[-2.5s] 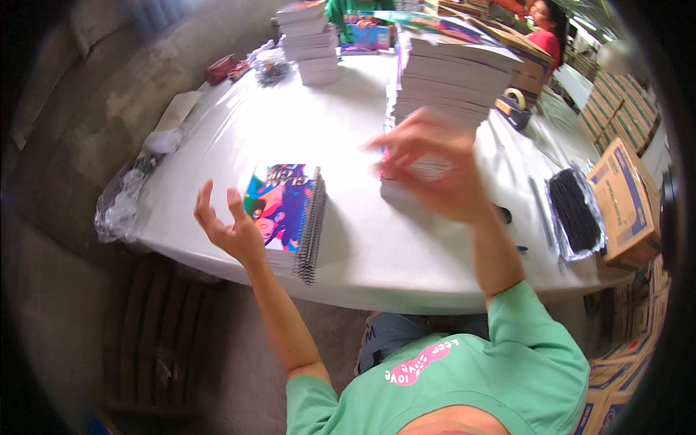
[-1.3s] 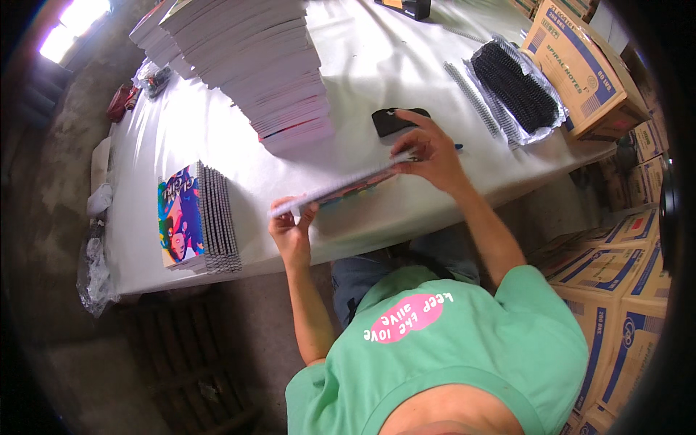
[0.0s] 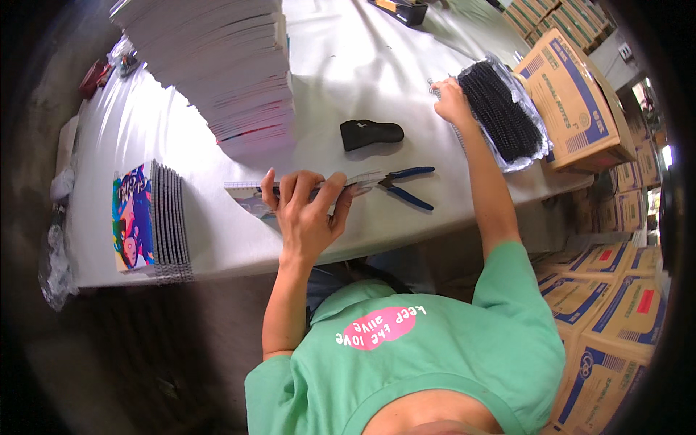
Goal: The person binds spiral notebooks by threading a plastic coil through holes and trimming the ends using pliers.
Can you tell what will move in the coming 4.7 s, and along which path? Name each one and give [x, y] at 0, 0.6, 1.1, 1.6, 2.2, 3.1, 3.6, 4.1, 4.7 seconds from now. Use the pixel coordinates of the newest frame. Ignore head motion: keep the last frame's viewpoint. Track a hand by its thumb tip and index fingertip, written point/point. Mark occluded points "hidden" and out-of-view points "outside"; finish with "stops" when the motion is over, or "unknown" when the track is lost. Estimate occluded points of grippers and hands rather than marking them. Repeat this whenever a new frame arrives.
Glam Girl notebook: [304, 192] [299, 195] [296, 195] [295, 198] [300, 202] [286, 210] [286, 210] [289, 208] [291, 215]
black spiral coil: [459, 125] [419, 174] [418, 174] [427, 180] [424, 191] [399, 199] [412, 197] [401, 202] [402, 207]
black rubber pad tool: [370, 134] [370, 134] [370, 134] [370, 134] [370, 134] [365, 134] [379, 185] [360, 182] [348, 191]
left hand: [347, 189]/[341, 179] [351, 189]/[332, 186] [353, 187]/[331, 185] [355, 188]/[332, 184] [361, 192]/[332, 193] [352, 205]/[324, 201] [355, 205]/[321, 207] [355, 209]/[318, 209] [344, 212]/[290, 180]
right hand: [438, 97]/[431, 86] [385, 172]/[372, 163] [392, 178]/[377, 166] [398, 193]/[370, 163] [380, 191]/[375, 178] [388, 143]/[368, 126] [385, 177]/[372, 181] [372, 186]/[362, 182] [355, 183]/[336, 174]

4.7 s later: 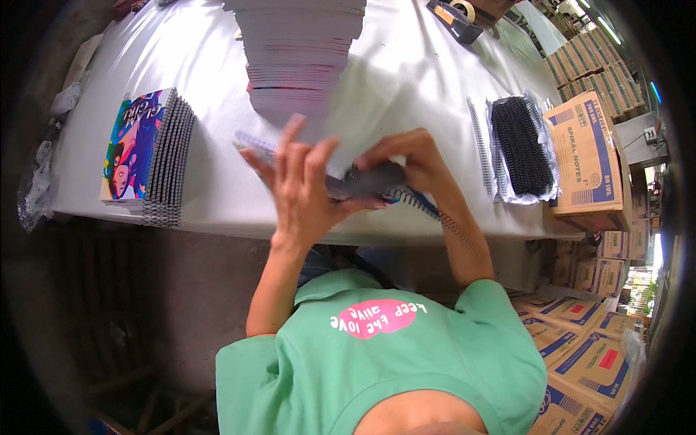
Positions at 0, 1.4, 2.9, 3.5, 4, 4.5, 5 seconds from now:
Glam Girl notebook: [321, 183] [351, 189] [337, 134] [337, 123] [302, 149] [174, 180] [145, 141]
black spiral coil: [426, 207] [396, 186] [339, 117] [350, 121] [298, 113] [150, 145] [118, 134]
black rubber pad tool: [375, 177] [349, 132] [394, 117] stops
blue-handled pliers: [422, 201] [422, 201] [416, 189] [369, 216] [418, 185] [425, 186] [425, 186]
left hand: [366, 197]/[326, 147] [336, 178]/[293, 150] [314, 158]/[299, 144] [324, 166]/[314, 150] [223, 170]/[210, 147] [106, 254]/[95, 244] [107, 180]/[101, 173]
right hand: [384, 171]/[370, 157] [362, 154]/[341, 138] [402, 209]/[407, 181] [363, 231]/[345, 199] [412, 194]/[421, 169] [237, 137]/[252, 76] [161, 86]/[167, 81]

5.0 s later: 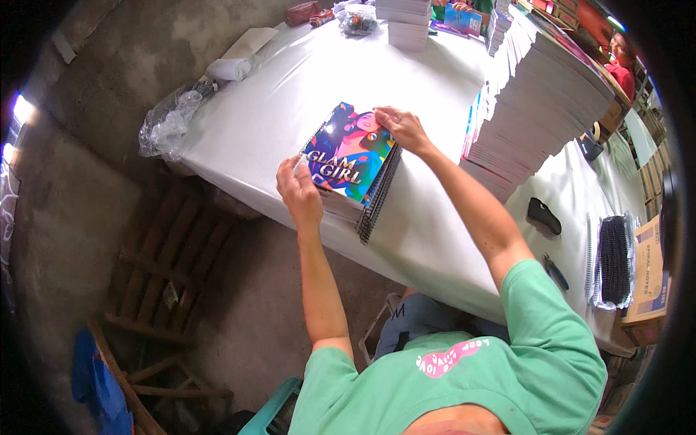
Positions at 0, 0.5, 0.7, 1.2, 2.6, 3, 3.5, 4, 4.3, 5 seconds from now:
Glam Girl notebook: hidden hidden [570, 45] [565, 42] [515, 247] [501, 267] [510, 246] [514, 248] stops
black spiral coil: hidden hidden hidden hidden hidden hidden [610, 254] [593, 249] [602, 233] [596, 272]
left hand: [296, 165]/[287, 155] [277, 167]/[286, 163] [258, 170]/[258, 165] [533, 57]/[527, 19] [489, 245]/[476, 219] [486, 257]/[468, 220] [535, 262]/[534, 238] [536, 269]/[529, 252] [550, 265]/[536, 245] [549, 272]/[535, 252]
right hand: [376, 112]/[376, 110] [394, 107]/[382, 111] [414, 109]/[415, 88] [602, 66]/[593, 68] [533, 258]/[556, 232] [517, 273]/[529, 251] [516, 271]/[524, 262] [583, 226]/[585, 205] [594, 210]/[594, 187] [567, 265]/[564, 256]

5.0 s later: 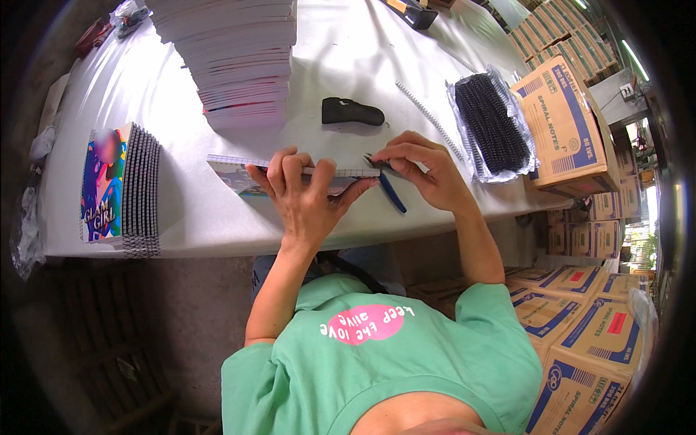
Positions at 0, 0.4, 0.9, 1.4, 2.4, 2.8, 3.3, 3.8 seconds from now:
Glam Girl notebook: [291, 177] [292, 173] [292, 181] [281, 180] [286, 180] [278, 180] [284, 179] [308, 185]
black spiral coil: [424, 174] [427, 173] [407, 175] [398, 189] [359, 190] [365, 193] [339, 186] [295, 177]
black rubber pad tool: [351, 112] [351, 112] [351, 112] [351, 112] [409, 198] [394, 190] [342, 165] [298, 131]
left hand: [370, 184]/[329, 172] [367, 180]/[331, 163] [353, 183]/[320, 171] [342, 181]/[312, 170] [353, 190]/[310, 173] [354, 192]/[301, 148] [320, 187]/[265, 159] [317, 182]/[262, 159]
right hand: [392, 167]/[379, 159] [397, 183]/[375, 160] [393, 178]/[383, 167] [372, 175]/[365, 165] [400, 171]/[385, 169] [363, 156]/[352, 162] [341, 148]/[329, 144] [329, 140]/[316, 129]

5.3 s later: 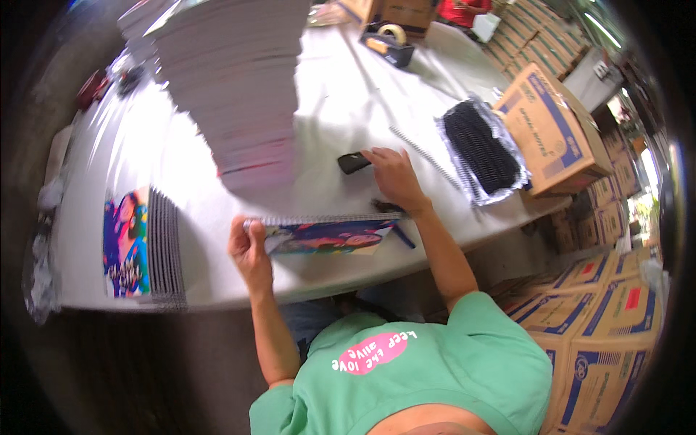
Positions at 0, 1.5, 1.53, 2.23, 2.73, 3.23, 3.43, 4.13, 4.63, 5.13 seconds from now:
Glam Girl notebook: [324, 235] [328, 200] [329, 201] [312, 233] [179, 288] [94, 339] [92, 267] [135, 204] [136, 239] [123, 246]
black spiral coil: [324, 220] [331, 179] [333, 179] [316, 215] [156, 247] [108, 248] [137, 232] [172, 196] [167, 234] [148, 244]
black rubber pad tool: [359, 162] [374, 167] stops
blue-handled pliers: [396, 221] [360, 262] [358, 263] [412, 221] stops
left hand: [256, 223]/[256, 225] [308, 232]/[252, 226] [308, 234]/[253, 230] [239, 277]/[160, 284] [144, 354]/[114, 359] [58, 342]/[42, 354] [110, 362]/[79, 373] [90, 333]/[77, 322] [106, 277]/[108, 267] [88, 284]/[76, 285]
right hand: [371, 178]/[363, 156] [358, 279]/[344, 247] [362, 279]/[344, 249] [381, 228]/[395, 191] [219, 213]/[212, 182] [96, 323]/[48, 298] [61, 229]/[50, 177] [136, 162]/[153, 143] [135, 171]/[145, 171] [123, 192]/[106, 178]

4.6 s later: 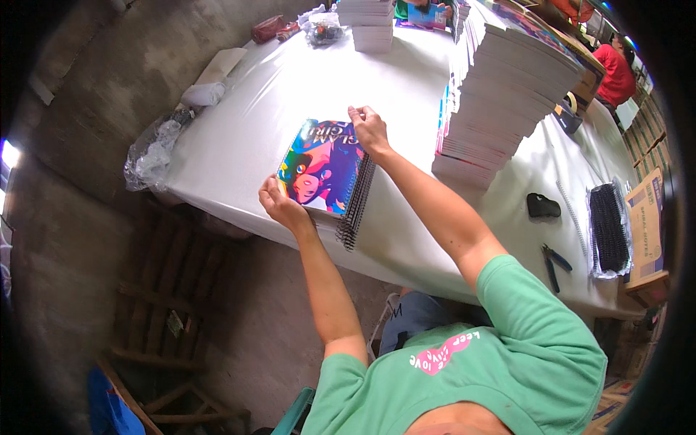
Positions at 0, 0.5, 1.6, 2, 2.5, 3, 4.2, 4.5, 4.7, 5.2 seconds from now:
Glam Girl notebook: [527, 24] [527, 24] [536, 6] [549, 16] [556, 10] [602, 90] [494, 230] [500, 230] [508, 227] [505, 233]
black spiral coil: [572, 223] [572, 223] [572, 223] [572, 223] [572, 223] [572, 223] [572, 223] [572, 223] [576, 215] [581, 248]
left hand: [268, 182]/[272, 175] [269, 172]/[248, 166] [525, 50]/[483, 8] [531, 29]/outside outside [564, 102]/[488, 38] [480, 234]/[461, 208] [534, 239]/[539, 218] [533, 250]/[543, 238] [543, 250]/[536, 230]
right hand: [349, 109]/[353, 115] [412, 113]/[416, 93] [544, 24]/[545, 16] [572, 22]/[570, 21] [581, 18]/[574, 10] [607, 132]/[614, 122] [505, 249]/[511, 238] [510, 257]/[511, 241] [561, 212]/[563, 197] [566, 238]/[564, 224]

